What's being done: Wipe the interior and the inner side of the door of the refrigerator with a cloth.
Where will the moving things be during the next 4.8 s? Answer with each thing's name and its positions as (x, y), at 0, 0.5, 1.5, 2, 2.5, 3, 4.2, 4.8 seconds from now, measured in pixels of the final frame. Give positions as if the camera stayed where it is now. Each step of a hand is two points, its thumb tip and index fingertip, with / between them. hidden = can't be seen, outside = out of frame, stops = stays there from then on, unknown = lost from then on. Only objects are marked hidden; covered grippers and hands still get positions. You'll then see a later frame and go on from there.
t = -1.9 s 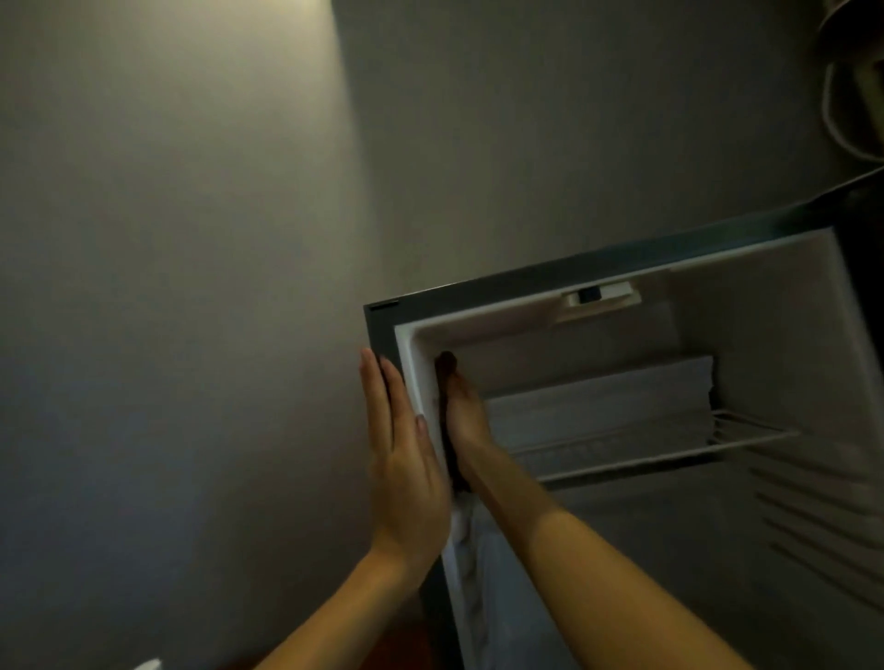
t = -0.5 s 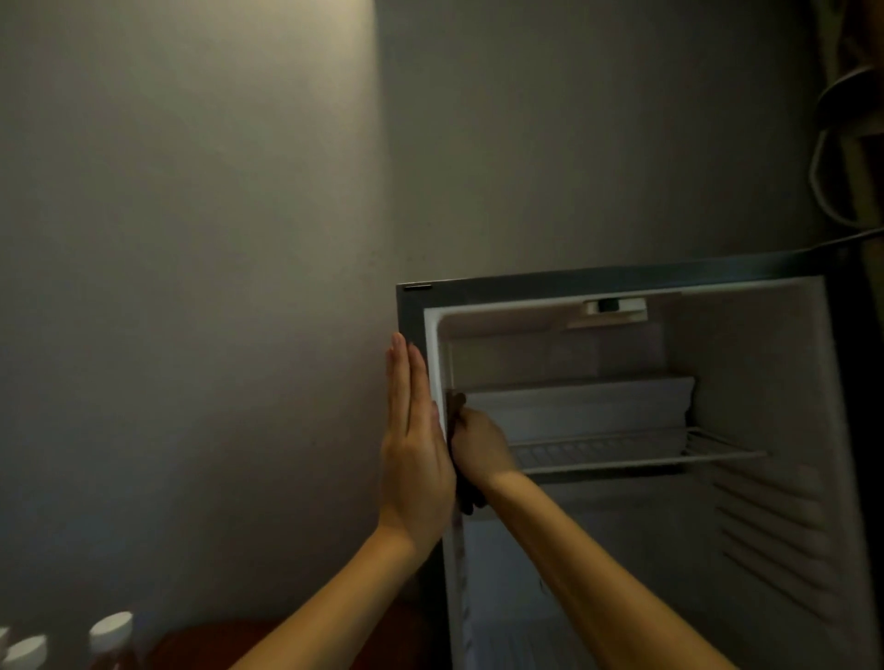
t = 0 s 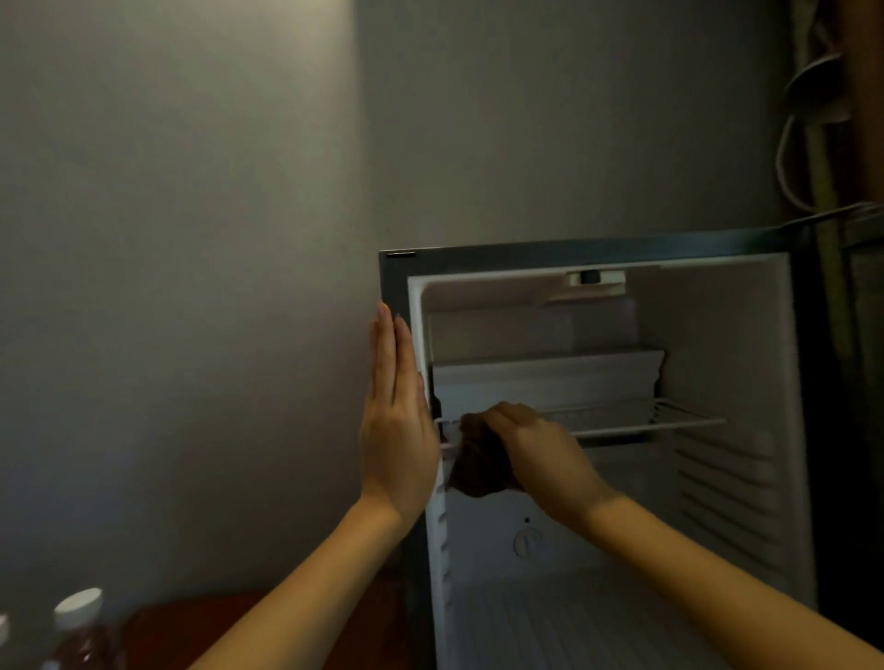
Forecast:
dark brown cloth: (479, 459) (571, 453) (445, 500) (441, 502) (445, 479) (452, 524) (445, 538) (446, 561)
left hand: (415, 376)/(389, 320) (424, 466)/(403, 403) (426, 485)/(402, 431) (437, 481)/(407, 429) (440, 492)/(413, 441) (427, 498)/(403, 440) (445, 505)/(418, 457) (445, 522)/(412, 477)
right hand: (477, 451)/(476, 429) (578, 435)/(558, 425) (453, 510)/(449, 464) (442, 506)/(441, 457) (456, 468)/(446, 456) (465, 545)/(449, 499) (457, 600)/(458, 549) (500, 655)/(458, 571)

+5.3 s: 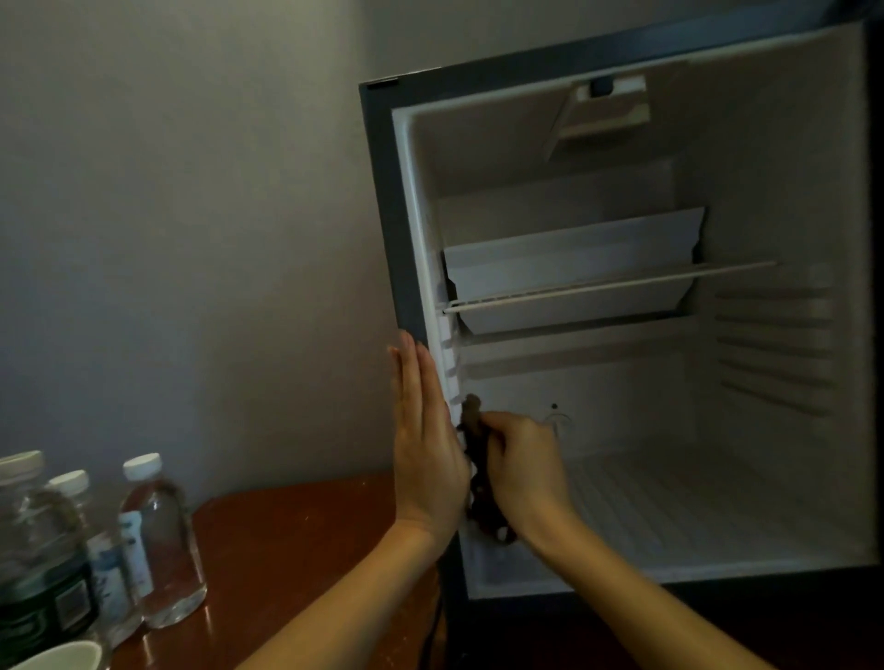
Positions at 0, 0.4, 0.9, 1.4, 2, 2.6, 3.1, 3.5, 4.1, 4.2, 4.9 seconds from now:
dark brown cloth: (478, 470) (472, 441) (497, 462) (490, 498) (497, 504) (463, 351) (469, 384) (475, 411) (478, 416) (477, 418) (519, 376)
left hand: (440, 402)/(411, 344) (450, 403)/(411, 346) (440, 404)/(419, 343) (445, 398)/(420, 341) (441, 398)/(422, 343) (457, 394)/(420, 344) (444, 396)/(419, 341) stops
right hand: (489, 430)/(465, 441) (498, 477)/(471, 461) (486, 411)/(470, 413) (496, 458)/(458, 445) (481, 425)/(470, 424) (456, 360)/(452, 322) (468, 352)/(447, 337) (477, 381)/(450, 387) (482, 390)/(463, 384) (482, 393)/(467, 383) (483, 380)/(468, 335)

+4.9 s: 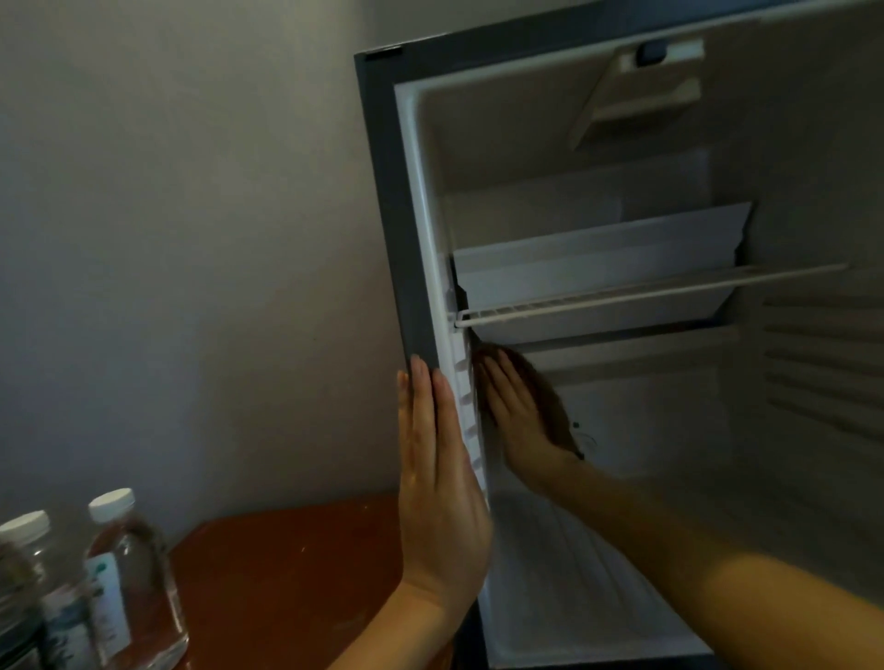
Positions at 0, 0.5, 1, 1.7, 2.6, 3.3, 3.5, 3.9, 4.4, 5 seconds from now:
dark brown cloth: (539, 395) (695, 362) (553, 373) (618, 367) (721, 400) (561, 424) (660, 415) (707, 434) (592, 492) (666, 621)
left hand: (462, 434)/(436, 369) (454, 439)/(436, 370) (450, 441)/(427, 372) (579, 525)/(525, 482) (557, 517)/(510, 488) (554, 525)/(494, 466) (538, 523)/(490, 468) (530, 530)/(502, 477) (529, 535)/(497, 482) (526, 502)/(505, 490)
right hand: (497, 399)/(481, 349) (632, 368)/(632, 329) (549, 379)/(526, 353) (626, 376)/(610, 341) (679, 394)/(710, 354) (535, 475)/(496, 450) (622, 451)/(597, 403) (704, 465)/(709, 430) (573, 491)/(571, 487) (711, 660)/(624, 620)

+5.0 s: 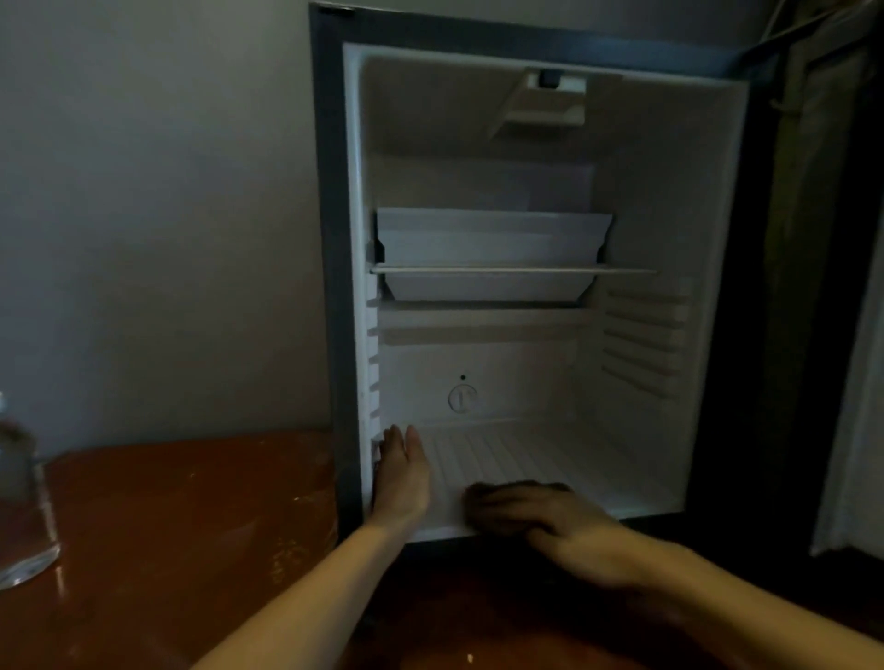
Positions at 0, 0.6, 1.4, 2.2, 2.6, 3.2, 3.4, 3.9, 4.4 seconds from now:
dark brown cloth: (500, 507) (491, 499) (552, 451) (575, 421) (586, 374) (645, 400) (616, 383) (670, 406) (617, 386)
left hand: (412, 427)/(396, 422) (437, 437)/(435, 441) (457, 454)/(437, 431) (567, 423)/(556, 412) (582, 363)/(579, 362) (615, 390)/(627, 387) (600, 370)/(615, 375) (639, 404)/(652, 413) (606, 384)/(613, 385)
right hand: (524, 529)/(471, 509) (483, 513)/(454, 492) (553, 452)/(534, 439) (618, 439)/(657, 395) (650, 449)/(709, 388) (634, 457)/(703, 388) (642, 463)/(706, 390) (639, 432)/(691, 398) (660, 461)/(708, 392)

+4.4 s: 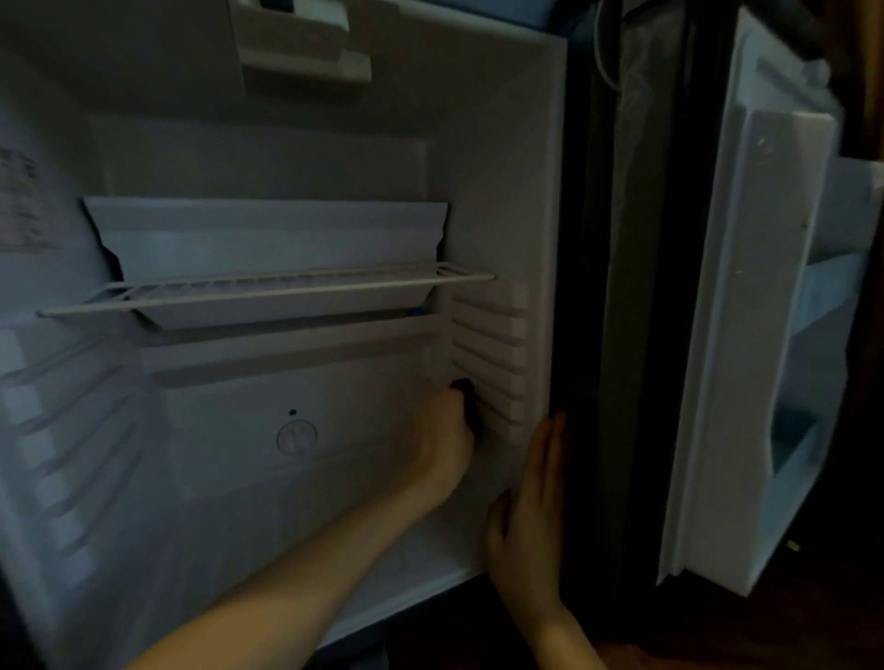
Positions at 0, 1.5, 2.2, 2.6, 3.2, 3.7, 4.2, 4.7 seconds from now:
dark brown cloth: (468, 406) (486, 404) (467, 387) (481, 383) (464, 358) (438, 308) (444, 316) (503, 481)
left hand: (455, 407)/(465, 405) (507, 414)/(497, 370) (476, 376)/(462, 352) (479, 383)/(481, 372) (466, 358)/(461, 354) (434, 307)/(432, 299) (441, 312)/(439, 304) (502, 453)/(502, 450)
right hand: (513, 494)/(552, 420) (496, 481)/(543, 420) (503, 503)/(551, 421) (502, 483)/(547, 425) (503, 503)/(554, 425) (504, 504)/(553, 423) (501, 507)/(554, 426) (478, 500)/(529, 413)

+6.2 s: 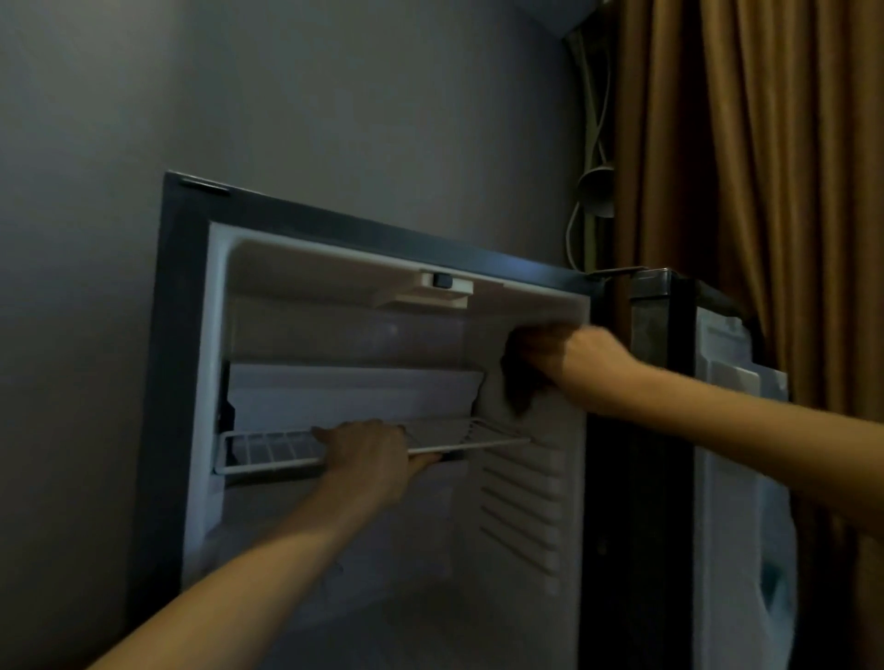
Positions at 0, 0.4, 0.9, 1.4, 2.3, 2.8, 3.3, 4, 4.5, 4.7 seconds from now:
dark brown cloth: (522, 370) (486, 418) (462, 421) (453, 411) (291, 423) (474, 421) (258, 552) (356, 494) (480, 470) (449, 425)
left hand: (438, 452)/(397, 442) (431, 451)/(391, 446) (334, 458)/(302, 421) (282, 466)/(285, 427) (272, 480)/(279, 457) (269, 475)/(274, 433) (242, 524)/(248, 419) (245, 520)/(239, 433) (263, 522)/(249, 458) (247, 547)/(247, 468)
right hand: (538, 370)/(532, 363) (511, 431)/(510, 426) (482, 432)/(478, 419) (452, 396)/(451, 395) (276, 414)/(264, 413) (477, 383)/(472, 389) (249, 522)/(235, 452) (381, 498)/(386, 434) (499, 474)/(473, 414) (454, 380)/(430, 361)

